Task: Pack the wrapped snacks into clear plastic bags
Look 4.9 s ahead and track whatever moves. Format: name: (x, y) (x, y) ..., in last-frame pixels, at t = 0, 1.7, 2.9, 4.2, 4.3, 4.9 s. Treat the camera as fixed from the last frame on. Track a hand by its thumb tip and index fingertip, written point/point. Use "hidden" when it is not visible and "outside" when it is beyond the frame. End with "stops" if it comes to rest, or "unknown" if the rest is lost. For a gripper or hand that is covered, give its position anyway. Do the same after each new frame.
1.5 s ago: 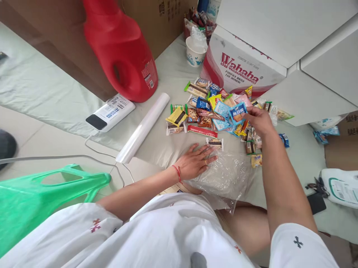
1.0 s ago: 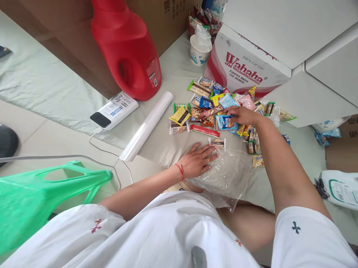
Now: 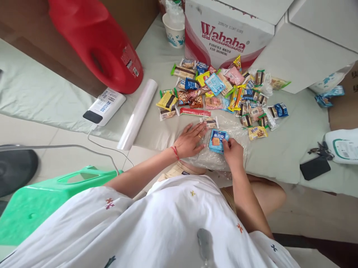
blue cracker packet: (218, 140) (229, 141) (223, 150) (225, 155) stops
clear plastic bag: (219, 149) (227, 152) (223, 152) (226, 156) (223, 153) (223, 154)
left hand: (205, 145)/(208, 129) (221, 140)/(233, 128) (217, 149)/(225, 148) (223, 158)/(218, 156) (223, 155)/(217, 147) (221, 142)/(219, 143)
right hand: (224, 139)/(225, 143) (226, 148)/(225, 153) (215, 158)/(213, 155) (224, 152)/(225, 150) (223, 151)/(229, 143) (230, 145)/(228, 154)

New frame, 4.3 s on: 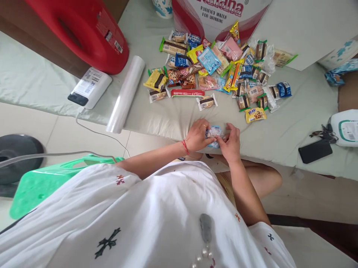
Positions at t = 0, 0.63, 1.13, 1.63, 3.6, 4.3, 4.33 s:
blue cracker packet: (214, 136) (214, 137) (214, 138) (224, 132) (347, 73) stops
clear plastic bag: (215, 135) (214, 136) (215, 137) (224, 132) (347, 73) stops
left hand: (217, 138)/(211, 130) (213, 123)/(212, 125) (216, 124)/(216, 125) (222, 134)/(223, 136) (168, 124)/(173, 127) stops
right hand: (217, 134)/(224, 125) (223, 125)/(222, 136) (226, 138)/(223, 127) (226, 136)/(224, 140) (269, 66)/(267, 66) unknown

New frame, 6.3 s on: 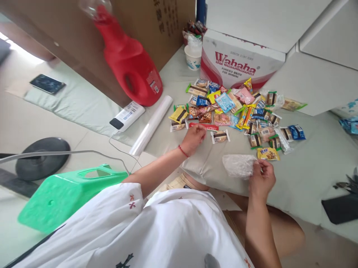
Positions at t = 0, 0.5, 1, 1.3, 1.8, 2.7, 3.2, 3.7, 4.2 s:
clear plastic bag: (239, 165) (236, 170) (235, 171) (236, 170) (235, 168) (233, 168) (238, 147) (241, 149) (243, 151)
white paper cup with teal leaves: (193, 59) (193, 56) (186, 57) (206, 70) (298, 102) (292, 99) (277, 69) (249, 141) (227, 128)
crumpled wad of plastic bags: (194, 45) (193, 40) (186, 45) (207, 56) (282, 107) (287, 121) (293, 114) (279, 110) (285, 106)
left hand: (208, 127)/(204, 130) (191, 70)/(191, 60) (185, 69)/(187, 69) (200, 86)/(202, 87) (282, 99)/(287, 100) (279, 97)/(273, 98) (266, 88)/(266, 96) (249, 129)/(260, 128) (232, 126)/(233, 130)
right hand: (256, 161)/(258, 161) (250, 165)/(251, 165) (250, 164)/(251, 166) (250, 164)/(251, 165) (253, 164)/(250, 164) (252, 165)/(249, 164) (257, 144)/(253, 140) (281, 107)/(292, 112) (300, 93)/(301, 97)

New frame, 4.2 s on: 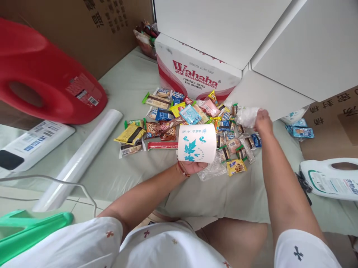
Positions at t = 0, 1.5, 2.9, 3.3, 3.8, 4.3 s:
clear plastic bag: (213, 170) (213, 170) (223, 168) (232, 176) (237, 184) (218, 178)
white paper cup with teal leaves: (197, 143) (316, 108) stops
left hand: (200, 143)/(201, 147) (213, 153)/(222, 154) (223, 169)/(218, 165) (222, 160)/(214, 159) (214, 180)/(213, 170) (219, 158)/(210, 153)
right hand: (258, 106)/(259, 109) (280, 158)/(278, 158) (239, 170)/(240, 170) (252, 177)/(252, 178) (264, 180)/(265, 180) (258, 184)/(237, 175)

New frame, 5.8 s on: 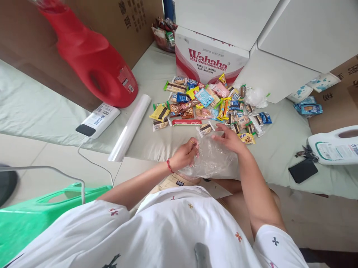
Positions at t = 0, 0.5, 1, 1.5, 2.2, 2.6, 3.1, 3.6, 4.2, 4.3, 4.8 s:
clear plastic bag: (211, 158) (208, 154) (206, 153) (201, 150) (201, 150) (201, 150) (201, 150) (201, 150) (201, 150) (201, 150) (201, 158)
light blue snack packet: (204, 98) (204, 98) (204, 98) (204, 98) (204, 98) (204, 95) (202, 99) (202, 117) (203, 149) (202, 149) (205, 154)
left hand: (201, 146)/(197, 147) (185, 145)/(188, 139) (192, 142)/(195, 133) (194, 152)/(195, 135) (192, 153)/(194, 136) (192, 153)/(194, 136) (192, 153)/(194, 137) (192, 152)/(194, 137) (189, 150)/(191, 134) (186, 141)/(184, 127) (196, 128)/(197, 128)
right hand: (214, 137)/(215, 129) (243, 145)/(243, 145) (221, 167)/(224, 159) (220, 118)/(218, 114) (223, 121)/(225, 116) (206, 95)/(211, 93) (203, 106)/(206, 95) unknown

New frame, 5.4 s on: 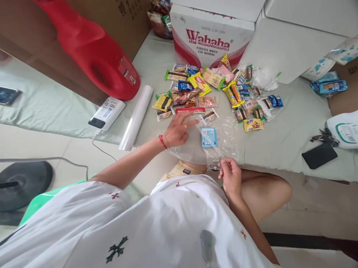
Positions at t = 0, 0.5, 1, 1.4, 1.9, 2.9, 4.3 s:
clear plastic bag: (215, 143) (216, 143) (215, 145) (212, 145) (200, 141) (211, 142) (222, 152)
left hand: (191, 131)/(198, 123) (208, 119)/(207, 119) (206, 118)/(208, 114) (206, 131)/(210, 131) (200, 124)/(197, 125) (211, 140)/(216, 138) (212, 142)/(217, 144)
right hand: (222, 159)/(222, 163) (233, 162)/(234, 166) (232, 136)/(237, 136) (223, 135)/(226, 135) (205, 150)/(204, 145) (219, 149)/(217, 143) (239, 156)/(240, 155)

